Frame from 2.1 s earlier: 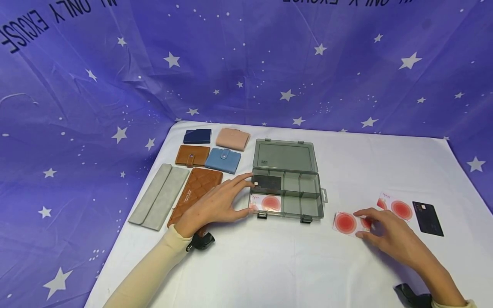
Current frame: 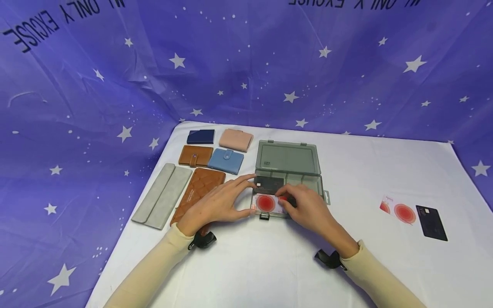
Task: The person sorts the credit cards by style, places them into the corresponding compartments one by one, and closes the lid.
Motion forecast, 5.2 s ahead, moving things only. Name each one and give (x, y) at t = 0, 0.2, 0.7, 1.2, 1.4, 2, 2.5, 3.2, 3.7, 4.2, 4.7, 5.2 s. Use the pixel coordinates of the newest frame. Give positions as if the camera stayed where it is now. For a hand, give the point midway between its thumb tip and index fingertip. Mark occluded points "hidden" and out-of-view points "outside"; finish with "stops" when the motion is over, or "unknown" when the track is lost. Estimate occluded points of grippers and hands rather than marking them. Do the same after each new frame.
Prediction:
red and white card: (398, 210) (398, 210) (398, 210) (398, 210) (398, 210) (398, 210) (398, 210) (400, 209) (401, 208) (398, 209) (356, 199) (306, 198)
right hand: (278, 201) (275, 203) (275, 203) (275, 204) (279, 203) (338, 188) (382, 198) (409, 212) (411, 214) (413, 208) (369, 198) (316, 195)

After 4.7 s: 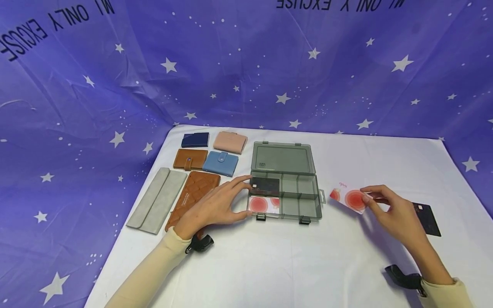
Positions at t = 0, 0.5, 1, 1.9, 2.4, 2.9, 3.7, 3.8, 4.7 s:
red and white card: (349, 198) (299, 198) (270, 203) (265, 204) stops
right hand: (362, 196) (309, 195) (277, 199) (274, 200) (305, 187) (371, 187) (428, 212) (429, 214) (439, 224)

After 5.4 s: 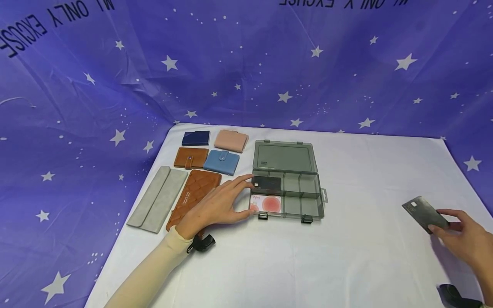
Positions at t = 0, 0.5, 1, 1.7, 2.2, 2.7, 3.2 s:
black credit card: (426, 215) (374, 187) (295, 177) (267, 182) stops
left hand: (253, 201) (252, 201) (252, 200) (252, 200) (254, 188) (255, 143) (253, 132)
right hand: (439, 218) (387, 189) (305, 175) (274, 180) (275, 182) (313, 146) (327, 137)

